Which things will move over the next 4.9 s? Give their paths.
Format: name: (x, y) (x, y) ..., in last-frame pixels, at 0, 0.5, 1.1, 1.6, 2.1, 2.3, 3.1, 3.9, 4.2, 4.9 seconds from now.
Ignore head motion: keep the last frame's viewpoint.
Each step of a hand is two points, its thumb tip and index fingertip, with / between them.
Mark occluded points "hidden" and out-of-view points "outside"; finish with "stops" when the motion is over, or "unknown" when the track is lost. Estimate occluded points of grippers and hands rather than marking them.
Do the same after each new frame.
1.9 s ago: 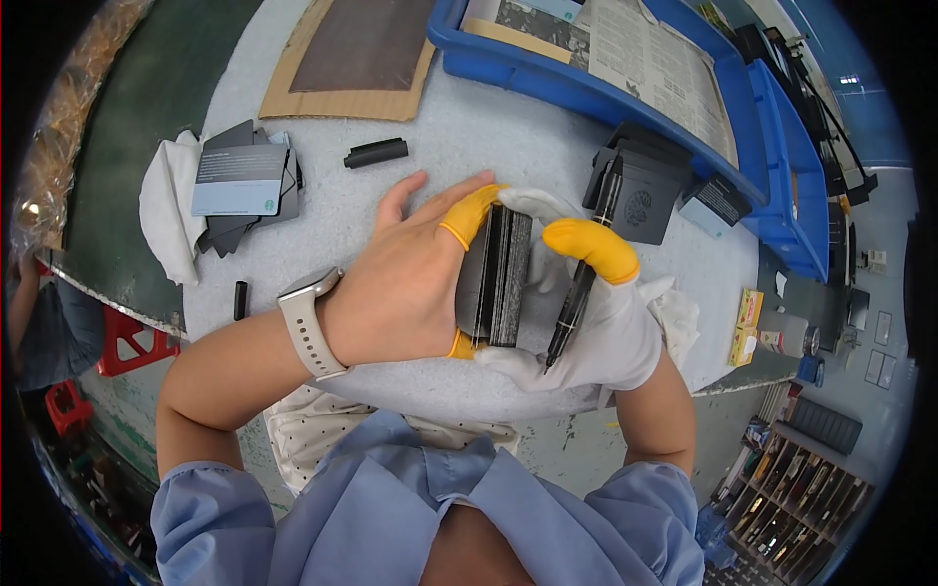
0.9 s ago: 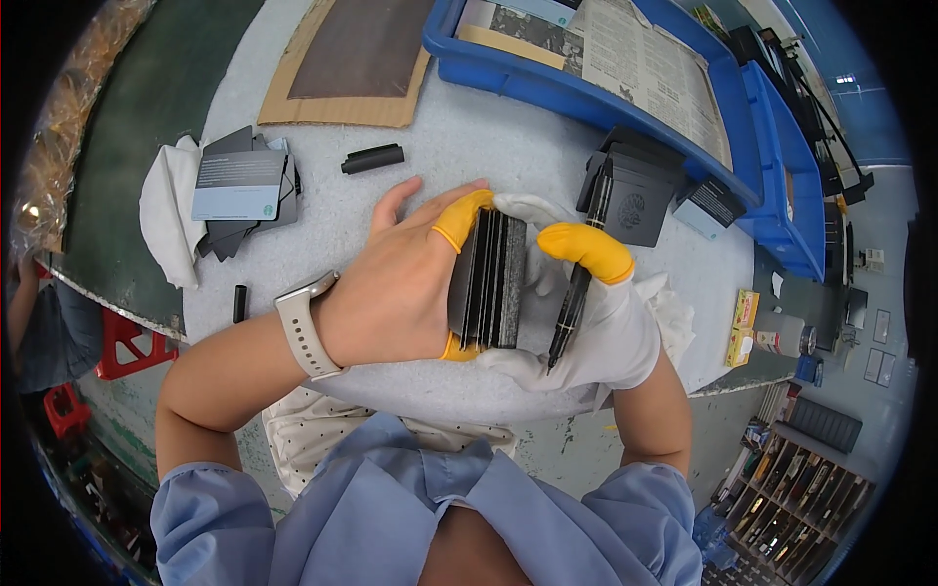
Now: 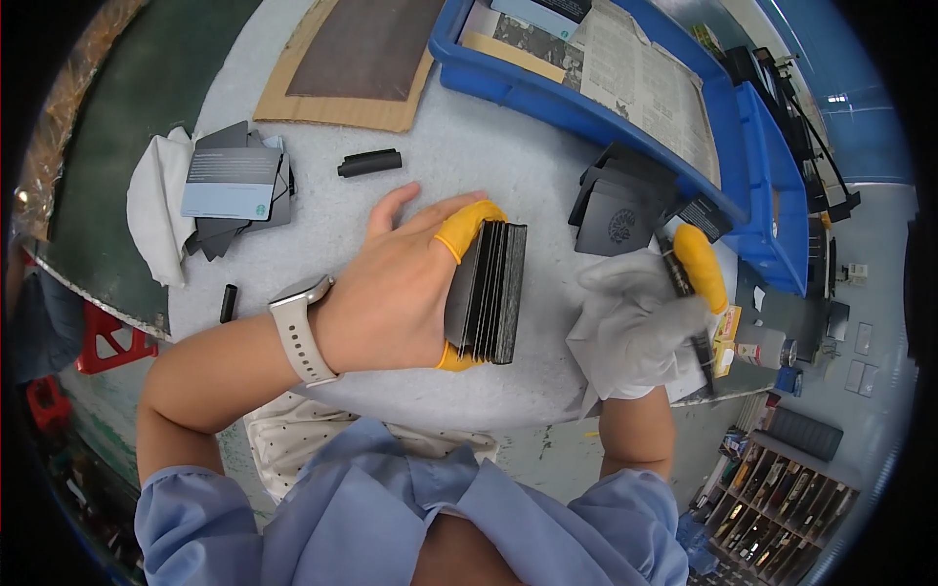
black marker pen: (687, 311) (636, 260) (614, 255) (616, 259) (616, 264) (619, 273) (620, 301) (624, 350) (613, 356) (613, 358)
right hand: (659, 301)/(619, 230) (564, 211)/(553, 224) (549, 220)/(549, 212) (553, 224)/(554, 223) (551, 228)/(552, 229) (537, 239)/(544, 242) (541, 274)/(544, 253) (556, 339)/(557, 316) (540, 340)/(538, 326) (538, 347)/(541, 328)

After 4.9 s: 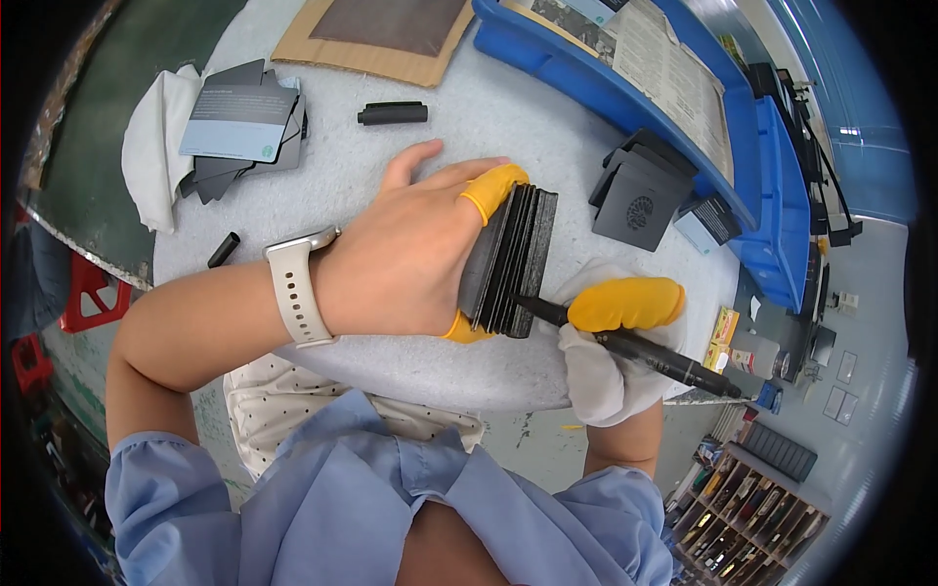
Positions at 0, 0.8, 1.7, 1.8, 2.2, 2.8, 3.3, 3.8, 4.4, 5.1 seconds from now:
black marker pen: (633, 344) (626, 387) (619, 363) (619, 359) (622, 342) (625, 325) (631, 301) (622, 317) (617, 340) (599, 388)
left hand: (474, 285)/(501, 175) (472, 299)/(506, 179) (474, 298)/(505, 183) (468, 308)/(511, 173) (471, 303)/(512, 173) stops
right hand: (554, 326)/(562, 305) (533, 384)/(545, 344) (524, 353)/(539, 322) (523, 352)/(538, 318) (535, 327)/(551, 300) (544, 304)/(563, 273) (563, 274)/(576, 245) (559, 285)/(569, 254) (536, 322)/(553, 288) (507, 380)/(528, 330)

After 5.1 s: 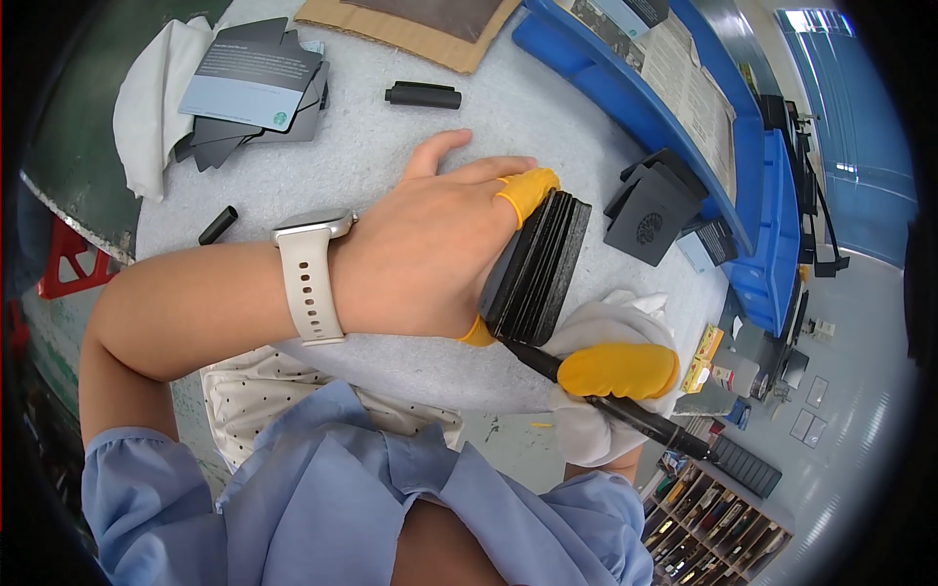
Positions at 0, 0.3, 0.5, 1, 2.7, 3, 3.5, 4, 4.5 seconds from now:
black marker pen: (611, 401) (605, 407) (611, 399) (612, 401) (601, 413) (598, 408) (604, 392) (616, 386) (621, 367)
left hand: (488, 290)/(519, 211) (469, 304)/(534, 186) (484, 287)/(517, 199) (474, 287)/(513, 197) (467, 298)/(535, 184) (462, 295)/(529, 183) unknown
right hand: (520, 389)/(544, 340) (510, 389)/(535, 345) (512, 392)/(538, 341) (516, 395)/(545, 341) (516, 395)/(537, 347) (498, 390)/(519, 339) (530, 369)/(551, 331) (537, 361)/(552, 322) (542, 349)/(561, 307)

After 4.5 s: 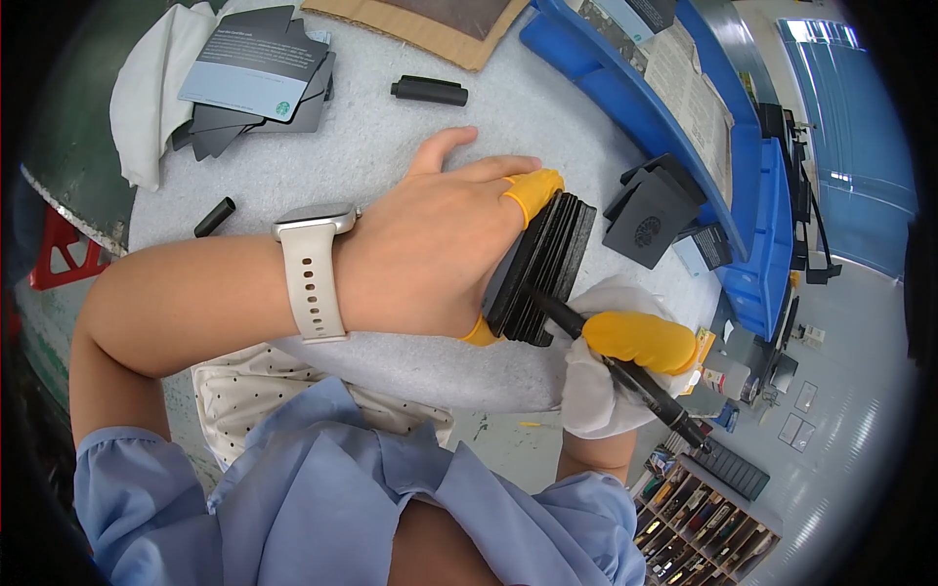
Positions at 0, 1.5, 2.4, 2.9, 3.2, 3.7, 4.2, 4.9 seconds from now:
black marker pen: (623, 368) (609, 249) (601, 250) (603, 253) (599, 249) (600, 250) (612, 254) (620, 261)
left hand: (474, 300)/(536, 188) (464, 268)/(539, 165) (465, 310)/(538, 129) (473, 325)/(523, 145) (467, 309)/(551, 137) (474, 322)/(541, 146) (477, 319)/(538, 147) (477, 293)/(570, 155)
right hand: (545, 349)/(565, 307) (492, 346)/(599, 214) (490, 337)/(580, 211) (498, 335)/(582, 216) (494, 335)/(576, 216) (500, 328)/(578, 214) (507, 329)/(589, 220) (502, 344)/(597, 228)

